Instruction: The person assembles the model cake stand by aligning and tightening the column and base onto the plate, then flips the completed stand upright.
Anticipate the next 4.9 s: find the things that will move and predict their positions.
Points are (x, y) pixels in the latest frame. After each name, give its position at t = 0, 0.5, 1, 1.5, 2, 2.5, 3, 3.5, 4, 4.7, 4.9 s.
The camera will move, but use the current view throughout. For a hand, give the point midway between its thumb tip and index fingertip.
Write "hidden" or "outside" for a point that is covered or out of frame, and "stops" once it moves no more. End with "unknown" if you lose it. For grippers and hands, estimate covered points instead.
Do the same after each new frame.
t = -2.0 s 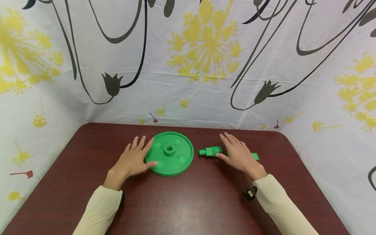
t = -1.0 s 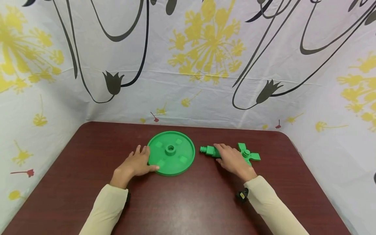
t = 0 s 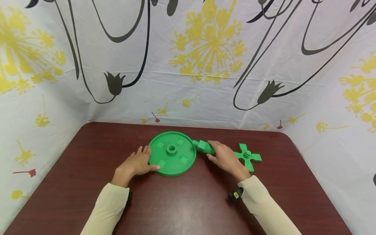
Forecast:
green round plate: (172, 153) (180, 153) (184, 154) hidden hidden hidden hidden hidden hidden hidden hidden
green threaded column: (204, 147) (195, 144) (197, 143) (195, 138) (189, 142) (189, 140) (189, 139) (189, 140) (186, 144) stops
left hand: (158, 156) (165, 155) (170, 156) unknown
right hand: (210, 148) (201, 146) (204, 144) (200, 138) (190, 140) (191, 139) (192, 137) (192, 138) (189, 140) (191, 137) (191, 138)

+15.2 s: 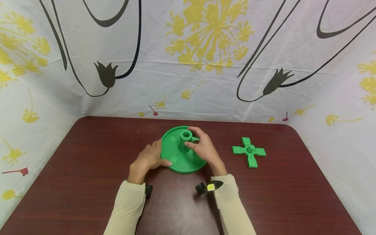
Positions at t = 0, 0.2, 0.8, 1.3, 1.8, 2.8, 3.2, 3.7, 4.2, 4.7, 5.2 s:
green cross-shaped base: (250, 151) (250, 151) (250, 151) (250, 151) (250, 151) (250, 151) (249, 151) (249, 151) (252, 151) (251, 148) (248, 143)
right hand: (189, 136) (189, 136) (189, 136) (189, 136) (206, 128) (262, 147) (261, 151) (261, 153) (265, 152) (265, 148) (258, 140)

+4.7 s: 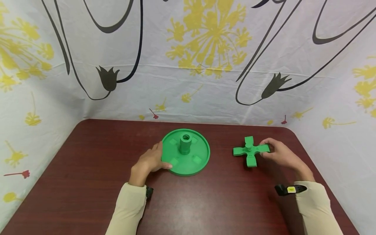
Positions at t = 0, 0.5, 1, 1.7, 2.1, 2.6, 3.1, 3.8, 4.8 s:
green cross-shaped base: (250, 151) (247, 146) (242, 143) (232, 139) (220, 137) (207, 133) (192, 132) (187, 132) (186, 134)
right hand: (264, 150) (257, 143) (252, 137) (241, 131) (228, 130) (213, 126) (195, 127) (188, 130) (197, 126)

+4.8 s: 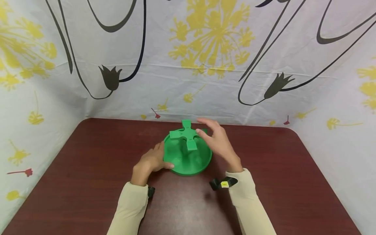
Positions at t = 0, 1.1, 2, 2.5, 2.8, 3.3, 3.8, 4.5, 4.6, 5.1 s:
right hand: (199, 126) (205, 135) (203, 140) (201, 143) (209, 132) (204, 132) (204, 135) (204, 139) (204, 140) (199, 145)

